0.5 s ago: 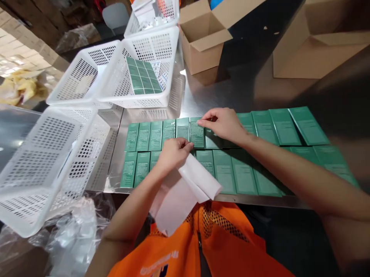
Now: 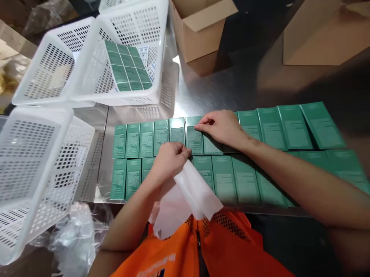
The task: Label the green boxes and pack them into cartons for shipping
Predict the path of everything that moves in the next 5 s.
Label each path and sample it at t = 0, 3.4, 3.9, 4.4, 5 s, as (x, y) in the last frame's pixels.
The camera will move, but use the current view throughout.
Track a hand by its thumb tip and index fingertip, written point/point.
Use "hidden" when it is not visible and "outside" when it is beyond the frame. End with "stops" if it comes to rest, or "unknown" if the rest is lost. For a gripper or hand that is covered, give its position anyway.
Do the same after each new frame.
sheet of green labels: (127, 67) (58, 147) (170, 198) (198, 152) (192, 178)
right hand: (194, 126)/(198, 127) (191, 186)/(173, 152) outside (232, 213)/(235, 192) (231, 219)/(237, 204)

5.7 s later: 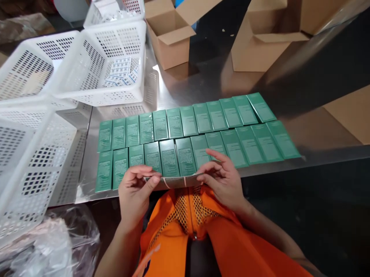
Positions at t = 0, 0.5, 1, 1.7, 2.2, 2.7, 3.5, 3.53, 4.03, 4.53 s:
sheet of green labels: (178, 182) (184, 182) (193, 195) (207, 206) (208, 205) (205, 194) (180, 170) (179, 170) (180, 162) (181, 179)
green printed label: hidden hidden hidden (205, 155) (204, 155) (184, 147) stops
left hand: (159, 174)/(150, 171) (153, 160)/(153, 159) (170, 158)/(173, 155) (199, 166)/(195, 179) (198, 168)/(194, 181) (188, 157)/(184, 170) (175, 154)/(165, 145) (175, 153)/(165, 145) (174, 143)/(165, 137) (182, 124)/(182, 131)
right hand: (198, 174)/(201, 152) (205, 180)/(201, 180) unknown

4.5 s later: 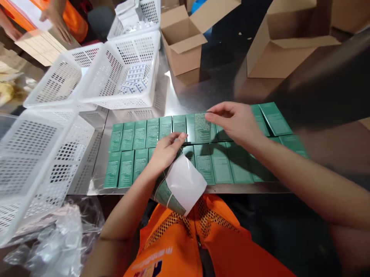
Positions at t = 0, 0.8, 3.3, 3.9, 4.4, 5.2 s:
sheet of green labels: (179, 187) (187, 175) (118, 204) (145, 187) (132, 203) (133, 207)
green printed label: (202, 128) (195, 130) (173, 130) stops
left hand: (184, 132)/(186, 139) (189, 138)/(186, 145) (90, 150)/(99, 147) (107, 153)/(120, 155) unknown
right hand: (202, 116)/(205, 115) (196, 121)/(196, 122) (222, 175)/(230, 152) (157, 192)/(158, 184) (145, 197)/(138, 191) (136, 225)/(139, 226)

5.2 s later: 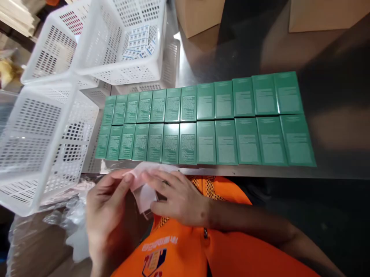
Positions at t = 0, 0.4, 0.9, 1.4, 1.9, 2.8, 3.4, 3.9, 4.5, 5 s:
sheet of green labels: (147, 189) (165, 189) (198, 191) (204, 192) (205, 190) (178, 140) (182, 165) (187, 162) (166, 165) (177, 158)
green printed label: hidden (228, 187) (209, 147) (206, 146) (205, 147) (208, 143) (209, 141) stops
green printed label: hidden hidden hidden hidden hidden hidden hidden hidden (237, 123) (208, 102)
left hand: (131, 174)/(126, 173) (143, 176)/(145, 177) (199, 156)/(195, 166) (196, 159)/(193, 165) (196, 159)/(192, 164) (156, 146)/(139, 124) (155, 155)/(149, 166) (163, 139)/(161, 144) (160, 87)/(176, 108) (199, 113)/(193, 121)
right hand: (152, 205)/(154, 206) (242, 189)/(239, 191) (212, 131)/(215, 132) (208, 133)/(210, 135) (207, 135)/(209, 127) (202, 155)/(221, 124) (216, 160)/(210, 161) (227, 166)/(222, 170) (248, 107)/(249, 107) (210, 90)/(211, 91)

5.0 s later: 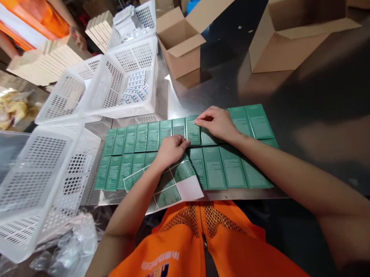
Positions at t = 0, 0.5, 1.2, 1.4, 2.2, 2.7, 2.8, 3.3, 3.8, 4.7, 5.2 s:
sheet of green labels: (171, 185) (174, 184) (170, 180) (170, 182) (184, 232) (186, 232) (186, 232) (184, 220) (182, 191) (176, 179) (185, 193)
green printed label: hidden hidden (177, 166) (176, 168) (218, 170) (213, 170) (213, 170) (216, 167) stops
green printed label: hidden hidden hidden hidden hidden hidden hidden hidden hidden (168, 219) (212, 126)
left hand: (188, 141)/(184, 148) (188, 142)/(185, 148) (151, 127)/(155, 135) (149, 131)/(153, 137) (211, 179)/(205, 186) (208, 180)/(203, 191) (209, 180)/(203, 191) (196, 161)/(191, 172) (167, 150)/(169, 152) (167, 153)/(162, 142) (193, 144)/(195, 145)
right hand: (195, 121)/(196, 121) (194, 124)/(195, 125) (188, 160)/(190, 156) (187, 162)/(187, 165) (220, 158)/(221, 155) (214, 156)/(214, 158) (214, 156)/(214, 158) (216, 162)/(226, 148) (203, 175)/(199, 164) (194, 217)/(190, 226) (221, 120)/(229, 116)

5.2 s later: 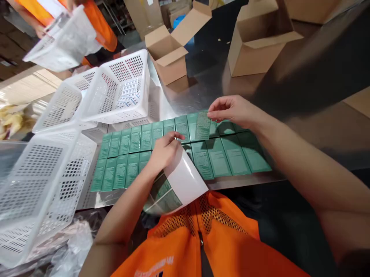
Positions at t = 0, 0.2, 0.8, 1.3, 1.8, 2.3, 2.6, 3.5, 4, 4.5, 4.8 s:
sheet of green labels: (176, 185) (178, 183) (179, 181) (178, 181) (173, 161) (166, 172) (164, 175) (188, 209) (201, 226) (205, 228) (206, 226)
green printed label: (202, 126) (195, 129) (196, 133) (195, 130) (187, 129) stops
green printed label: hidden hidden hidden hidden (182, 167) (183, 168) (182, 173) (246, 171) (219, 160) stops
left hand: (181, 140)/(184, 141) (192, 134)/(189, 142) (192, 137)/(191, 144) (193, 136)/(189, 142) (146, 108)/(151, 115) (150, 166)/(135, 142) (145, 171)/(140, 169) unknown
right hand: (203, 117)/(209, 113) (194, 118)/(200, 115) (195, 120)/(198, 122) (196, 122)/(200, 109) (182, 167)/(196, 133) (187, 163)/(185, 153) (191, 169)/(186, 168) (256, 160)/(254, 160) (217, 147)/(216, 147) (219, 150)/(216, 140) (219, 150)/(217, 142)

